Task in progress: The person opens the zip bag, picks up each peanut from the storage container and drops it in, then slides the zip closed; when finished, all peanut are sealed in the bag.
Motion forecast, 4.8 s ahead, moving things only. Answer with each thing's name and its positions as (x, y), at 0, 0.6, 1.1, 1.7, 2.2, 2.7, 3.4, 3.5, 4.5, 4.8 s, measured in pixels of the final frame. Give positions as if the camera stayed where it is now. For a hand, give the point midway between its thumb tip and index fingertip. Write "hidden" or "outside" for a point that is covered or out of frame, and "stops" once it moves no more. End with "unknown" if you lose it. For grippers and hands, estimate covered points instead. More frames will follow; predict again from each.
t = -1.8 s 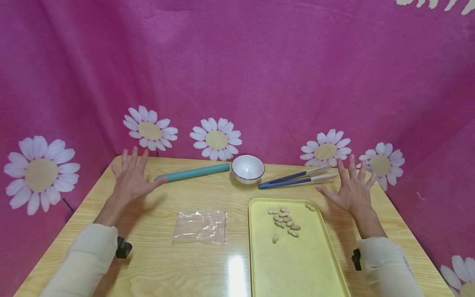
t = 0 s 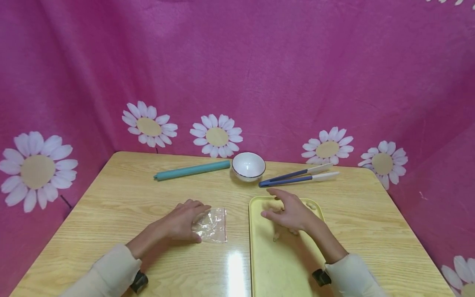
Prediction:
clear plastic zip bag: (205, 224) (211, 224) (216, 222) (216, 222) (219, 226) (222, 229) (224, 232) (224, 233) (230, 230) (230, 228)
left hand: (210, 219) (215, 219) (220, 216) (221, 218) (231, 212) (234, 215) (230, 214) (229, 213) (234, 228) (236, 226)
right hand: (266, 198) (244, 210) (238, 214) (238, 218) (237, 217) (236, 218) (241, 214) (241, 215) (238, 221) (238, 221)

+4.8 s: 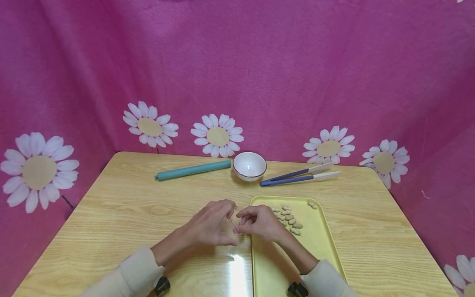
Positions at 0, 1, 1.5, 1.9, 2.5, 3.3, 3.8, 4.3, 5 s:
clear plastic zip bag: (232, 228) (224, 223) stops
peanut in shell: (275, 210) (275, 210) (275, 210) (274, 209) (266, 204) (233, 215) hidden hidden hidden
left hand: (237, 226) (238, 213) stops
right hand: (239, 221) (254, 207) (273, 199) (277, 205) (270, 202) (239, 211) (252, 207) (280, 200) (289, 205)

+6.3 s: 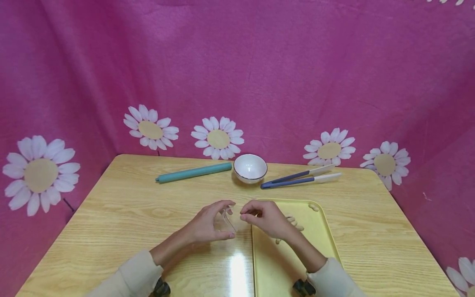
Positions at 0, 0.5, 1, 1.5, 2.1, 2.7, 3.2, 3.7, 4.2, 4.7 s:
peanut in shell: (278, 240) (278, 240) (278, 240) (275, 238) (264, 218) (236, 215) hidden hidden hidden hidden
right hand: (244, 213) (273, 223) (280, 233) (278, 233) (266, 217) (242, 212) (256, 208) (284, 205) (288, 211) (287, 207)

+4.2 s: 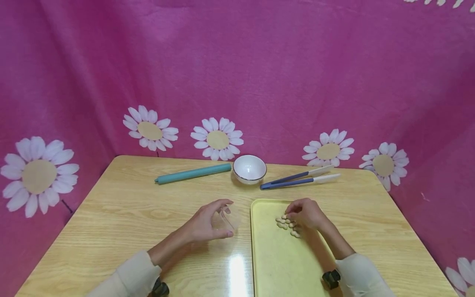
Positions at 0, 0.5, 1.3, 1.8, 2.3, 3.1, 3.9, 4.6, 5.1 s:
peanut in shell: (286, 216) (285, 212) (249, 208) (230, 218) hidden hidden hidden hidden hidden
peanut in shell: (280, 220) (280, 220) hidden hidden hidden (280, 220) (278, 217) (246, 205) (230, 214)
right hand: (288, 211) (286, 208) (252, 205) (238, 209) (255, 210) (283, 215) (280, 211) (250, 203) (237, 211)

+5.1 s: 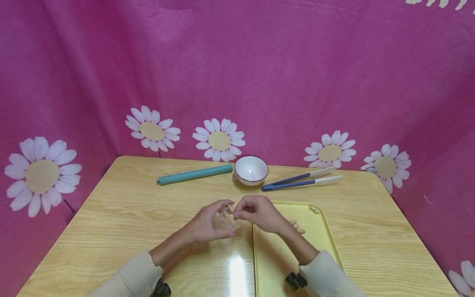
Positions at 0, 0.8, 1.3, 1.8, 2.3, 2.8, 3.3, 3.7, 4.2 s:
peanut in shell: (284, 227) (284, 227) (283, 226) (282, 227) (274, 218) (248, 212) (231, 217) hidden hidden
right hand: (238, 212) (277, 209) (286, 219) (285, 223) (277, 215) (254, 207) (240, 211) (254, 209) (279, 209)

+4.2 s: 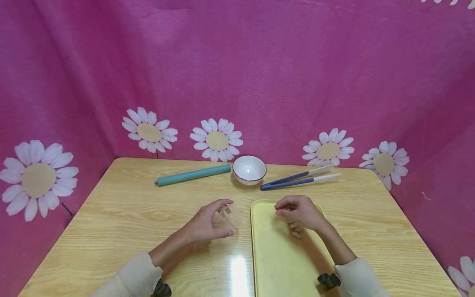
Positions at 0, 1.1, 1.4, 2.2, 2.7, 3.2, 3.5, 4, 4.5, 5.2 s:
peanut in shell: hidden (289, 219) (288, 218) (254, 206) (231, 214) hidden hidden hidden hidden hidden
peanut in shell: (292, 225) (292, 225) (292, 225) (292, 225) (292, 225) (292, 225) (292, 225) (292, 225) (291, 226) (286, 215)
right hand: (278, 208) (291, 215) (291, 214) (258, 205) (237, 210) (251, 209) (268, 208) (292, 215) (291, 221) (287, 211)

